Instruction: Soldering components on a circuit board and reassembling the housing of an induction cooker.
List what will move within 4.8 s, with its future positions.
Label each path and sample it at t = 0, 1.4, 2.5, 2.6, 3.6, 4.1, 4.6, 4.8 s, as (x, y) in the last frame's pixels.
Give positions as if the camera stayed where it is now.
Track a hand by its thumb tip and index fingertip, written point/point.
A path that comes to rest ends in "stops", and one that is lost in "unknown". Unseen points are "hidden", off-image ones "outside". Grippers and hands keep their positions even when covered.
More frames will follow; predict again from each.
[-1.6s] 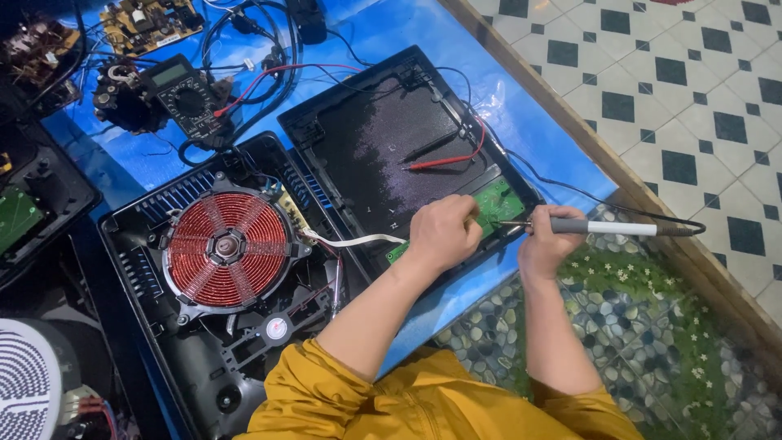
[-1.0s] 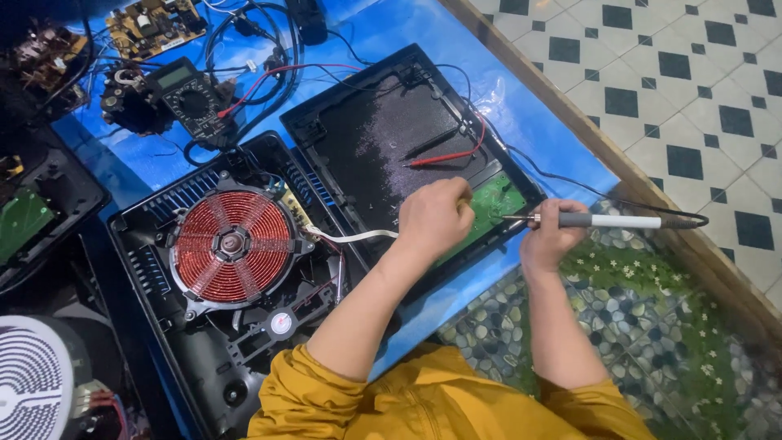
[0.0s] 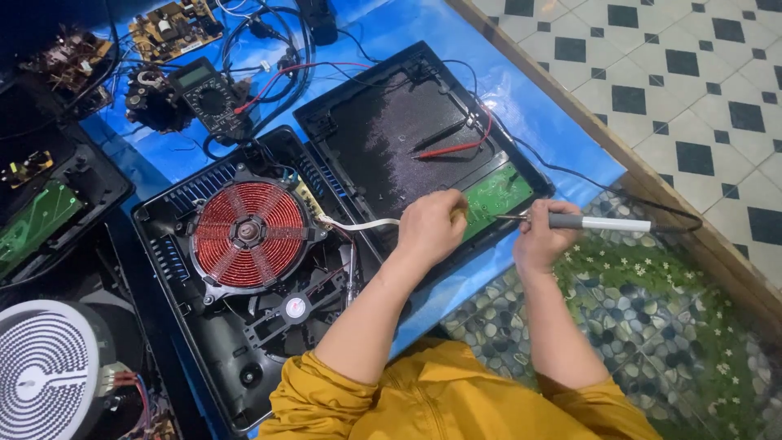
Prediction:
grey and white soldering iron: (582, 221) (568, 224) (559, 226) (558, 226) (554, 233) (546, 231) (547, 238) (543, 237)
yellow spool of solder wire: (455, 214) (446, 213) (441, 212) (441, 212) (438, 212) stops
left hand: (457, 215)/(463, 209) (447, 217)/(453, 212) (443, 218)/(451, 214) (443, 218)/(451, 213) (440, 219)/(446, 214) (436, 220)/(444, 216) stops
right hand: (540, 197)/(556, 207) (522, 202)/(537, 212) (510, 208)/(524, 216) (509, 208)/(523, 216) (505, 213)/(520, 221) (498, 215)/(512, 221) (497, 220)/(511, 227) (494, 220)/(509, 227)

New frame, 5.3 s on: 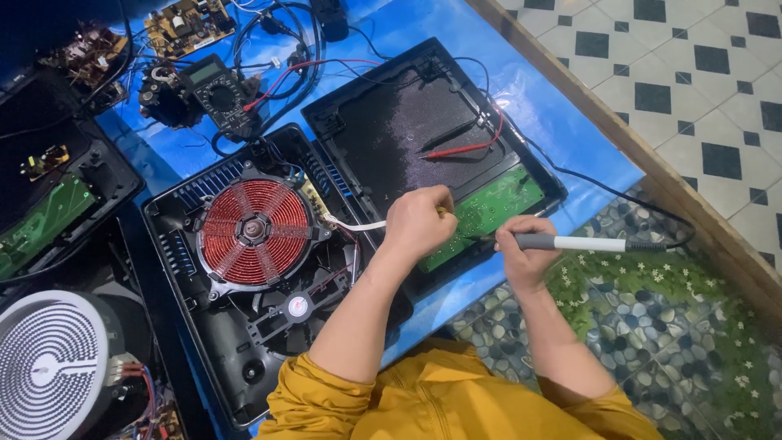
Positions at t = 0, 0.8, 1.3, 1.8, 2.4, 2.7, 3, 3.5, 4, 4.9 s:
grey and white soldering iron: (555, 242) (549, 241) (537, 239) (547, 238) (561, 239) (557, 238) (556, 240) (547, 245) (531, 246) (542, 244)
yellow spool of solder wire: (440, 210) (441, 211) (434, 194) hidden hidden hidden hidden (455, 231) (476, 247) (464, 240)
left hand: (442, 219)/(448, 217) (442, 220)/(449, 218) (435, 197)/(442, 185) (453, 208)/(458, 202) (441, 224)/(444, 220) (433, 226)/(440, 223) (432, 227)/(441, 224) (454, 229)/(465, 218) (473, 243)/(486, 231) (466, 234)/(477, 222)
right hand: (500, 226)/(519, 233) (493, 229)/(512, 233) (482, 221)/(502, 227) (504, 226)/(516, 219) (519, 226)/(532, 220) (514, 231)/(525, 223) (513, 232)/(523, 227) (518, 232)/(517, 245) (494, 239)/(499, 231) (507, 232)/(509, 235)

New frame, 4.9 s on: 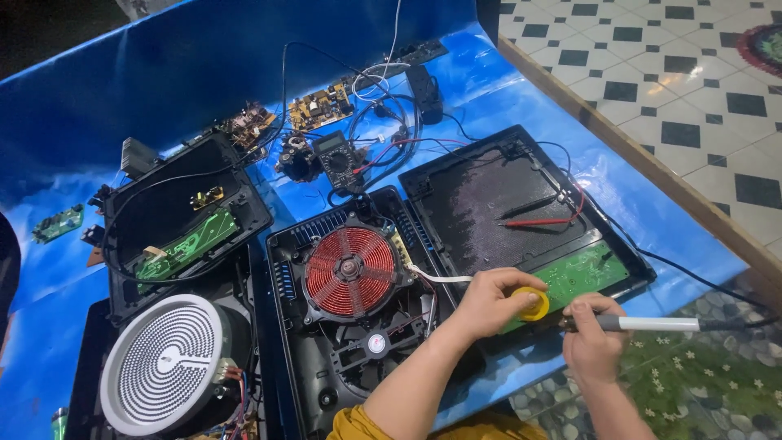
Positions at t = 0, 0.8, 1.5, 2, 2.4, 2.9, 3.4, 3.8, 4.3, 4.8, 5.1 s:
grey and white soldering iron: (620, 323) (617, 316) (611, 317) (613, 318) (621, 317) (609, 316) (606, 316) (637, 318) (617, 324) stops
yellow spool of solder wire: (529, 304) (524, 295) (523, 291) (521, 294) (514, 288) (527, 298) (515, 304) (483, 288) stops
left hand: (530, 299)/(542, 289) (529, 293)/(536, 276) (524, 289)/(532, 277) (524, 290)/(531, 281) (516, 284)/(524, 274) (530, 294)/(537, 282) (520, 301)/(530, 292) (488, 289)/(496, 279) (483, 290)/(495, 288) stops
right hand: (579, 305)/(580, 309) (576, 299)/(582, 299) (571, 298)/(576, 300) (573, 299)/(577, 300) (582, 298)/(587, 297) (566, 301)/(571, 290) (563, 305)/(571, 310) (589, 297)/(595, 315) (588, 291)/(584, 308) stops

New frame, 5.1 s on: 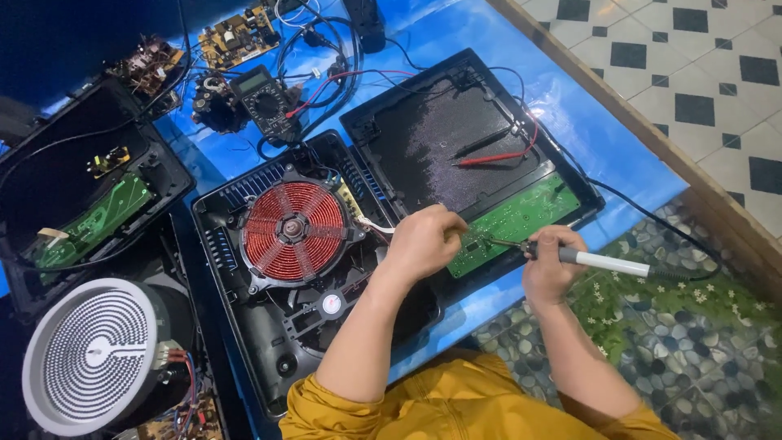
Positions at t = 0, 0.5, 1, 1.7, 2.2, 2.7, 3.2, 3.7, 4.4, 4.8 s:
grey and white soldering iron: (577, 257) (576, 257) (575, 258) (571, 259) (565, 258) (563, 259) (558, 259) (550, 263) (546, 266) (539, 266)
yellow spool of solder wire: (448, 233) (449, 232) (450, 232) (450, 230) (451, 229) (443, 226) (442, 227) (438, 225) stops
left hand: (450, 237)/(461, 234) (452, 236)/(463, 231) (455, 234)/(466, 228) (451, 232)/(461, 226) (451, 231)/(462, 226) (444, 228)/(457, 221) (443, 230)/(453, 225) (438, 228)/(449, 225) (430, 231)/(441, 227) (430, 231)/(441, 227)
right hand: (554, 226)/(548, 242) (552, 226)/(547, 241) (551, 225)/(546, 240) (539, 227)/(539, 243) (531, 226)/(533, 242) (526, 230)/(529, 243) (518, 230)/(522, 242) (507, 238)/(514, 245) (505, 239)/(510, 250) (499, 241)/(505, 250)

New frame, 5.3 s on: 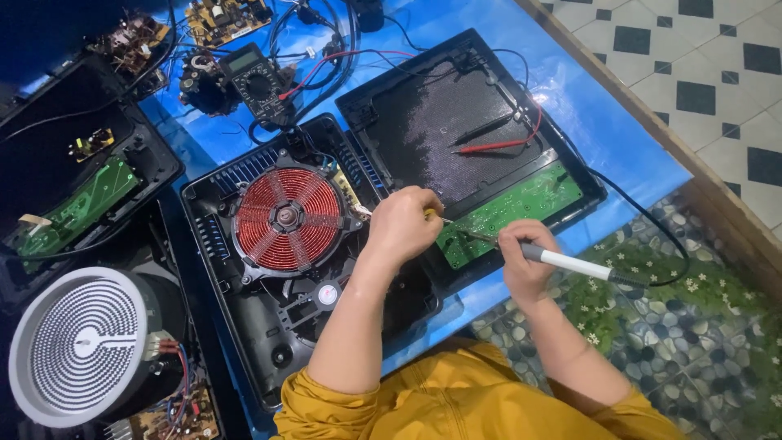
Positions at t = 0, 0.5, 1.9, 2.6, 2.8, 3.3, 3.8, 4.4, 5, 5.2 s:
grey and white soldering iron: (541, 255) (540, 254) (546, 255) (554, 257) (549, 256) (556, 256) (562, 256) (563, 255) (574, 255) (573, 255)
yellow spool of solder wire: (431, 214) (432, 214) (435, 217) (437, 218) (437, 218) (441, 223) (442, 218) (448, 222) stops
left hand: (428, 220)/(439, 216) (429, 220)/(441, 216) (435, 222)/(444, 217) (435, 222)/(446, 219) (434, 224)/(445, 221) (439, 229)/(450, 226) (439, 225)/(452, 220) (445, 227)/(457, 222) stops
right hand: (502, 228)/(505, 240) (501, 229)/(505, 238) (509, 228)/(513, 242) (517, 230)/(518, 245) (513, 230)/(516, 245) (519, 231)/(522, 248) (532, 227)/(529, 247) (535, 225)/(533, 245) (543, 228)/(544, 245) (544, 228)/(543, 245)

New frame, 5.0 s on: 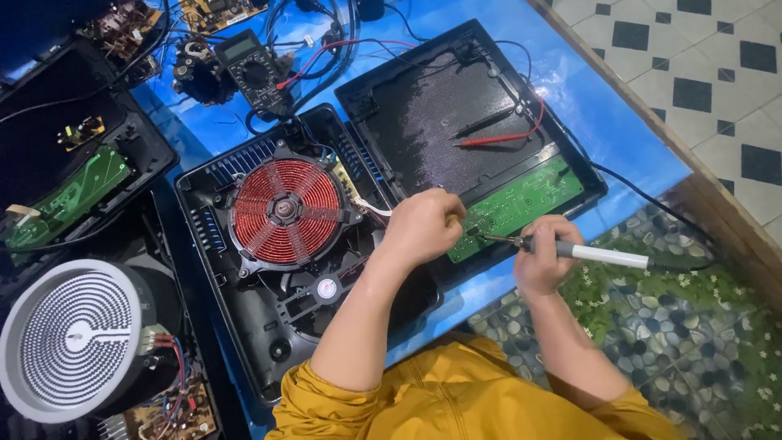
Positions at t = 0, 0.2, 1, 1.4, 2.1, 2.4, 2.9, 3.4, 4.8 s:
grey and white soldering iron: (573, 251) (572, 250) (559, 251) (554, 250) (549, 254) (547, 254) (548, 252) (548, 251) (557, 252)
yellow spool of solder wire: (451, 219) (451, 220) (442, 216) (440, 215) (420, 226) (422, 229) (426, 225) (427, 223) (436, 226)
left hand: (448, 224)/(459, 220) (448, 225)/(461, 221) (438, 223)/(452, 221) (438, 223)/(451, 223) (417, 229)/(429, 227) (421, 229)/(432, 225) (424, 230)/(436, 225) (422, 230)/(436, 224) (433, 232)/(446, 227)
right hand: (543, 223)/(544, 240) (543, 223)/(542, 240) (523, 228)/(525, 243) (519, 227)/(520, 242) (509, 233)/(515, 246) (507, 232)/(514, 245) (507, 230)/(512, 242) (508, 230)/(513, 243) (524, 228)/(524, 243)

